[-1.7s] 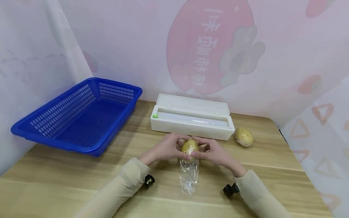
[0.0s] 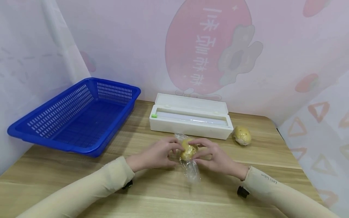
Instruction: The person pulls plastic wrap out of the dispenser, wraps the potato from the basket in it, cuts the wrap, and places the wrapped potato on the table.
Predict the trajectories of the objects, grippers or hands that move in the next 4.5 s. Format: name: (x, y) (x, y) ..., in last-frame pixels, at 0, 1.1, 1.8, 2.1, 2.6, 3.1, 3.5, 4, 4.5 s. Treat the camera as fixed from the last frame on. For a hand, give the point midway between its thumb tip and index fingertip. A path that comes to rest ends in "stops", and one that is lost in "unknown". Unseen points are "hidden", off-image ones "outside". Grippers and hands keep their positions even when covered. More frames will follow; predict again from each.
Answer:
left hand: (175, 157) (184, 153) (180, 153) (180, 148) (185, 152) (184, 149) (182, 150) (181, 150) (182, 147)
right hand: (187, 160) (187, 155) (186, 145) (187, 143) (187, 143) (186, 149) (186, 147) (187, 144) (186, 144)

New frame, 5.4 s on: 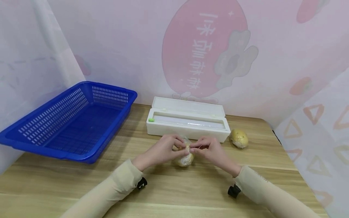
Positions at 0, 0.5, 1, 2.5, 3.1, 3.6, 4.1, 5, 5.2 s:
left hand: (182, 150) (175, 147) (174, 147) (176, 166) (174, 160) (174, 157) (175, 162) (174, 158) (175, 156)
right hand: (183, 148) (181, 148) (178, 149) (180, 146) (189, 153) (181, 161) (179, 156) (177, 149) (176, 151)

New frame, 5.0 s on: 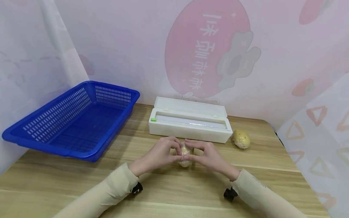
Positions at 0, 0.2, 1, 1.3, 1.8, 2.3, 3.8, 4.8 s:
left hand: (176, 158) (177, 155) (178, 155) (177, 154) (178, 154) (178, 152) stops

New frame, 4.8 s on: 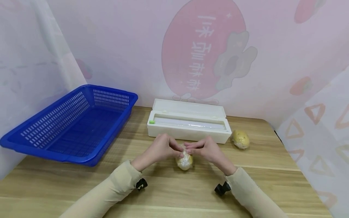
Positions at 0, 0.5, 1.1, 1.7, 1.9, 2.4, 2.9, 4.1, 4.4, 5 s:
yellow potato in clear plastic wrap: (184, 160) (184, 160) (185, 159) (186, 156) (186, 154) (187, 149) (186, 156) stops
left hand: (177, 153) (176, 152) (172, 151) (176, 153) (177, 151) (178, 145) (176, 148) (179, 152) stops
right hand: (179, 150) (180, 151) (185, 155) (180, 155) (179, 154) (184, 149) (183, 149) (185, 147) (185, 155) (184, 159)

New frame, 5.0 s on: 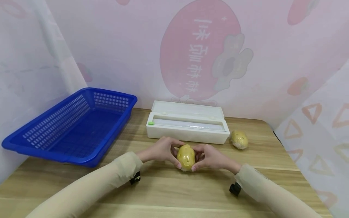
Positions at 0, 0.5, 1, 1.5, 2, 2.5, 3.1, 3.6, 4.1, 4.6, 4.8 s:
yellow potato in clear plastic wrap: (186, 157) (187, 158) (187, 158) (187, 157) (187, 157) (186, 157) (205, 152) (220, 149) (236, 136) (262, 128) (262, 133)
left hand: (178, 155) (178, 155) (178, 155) (177, 155) (173, 150) (171, 147) stops
right hand: (182, 160) (183, 161) (183, 161) (183, 157) (181, 156) (180, 156) (197, 151) (212, 148) (228, 137) (253, 129) (254, 133)

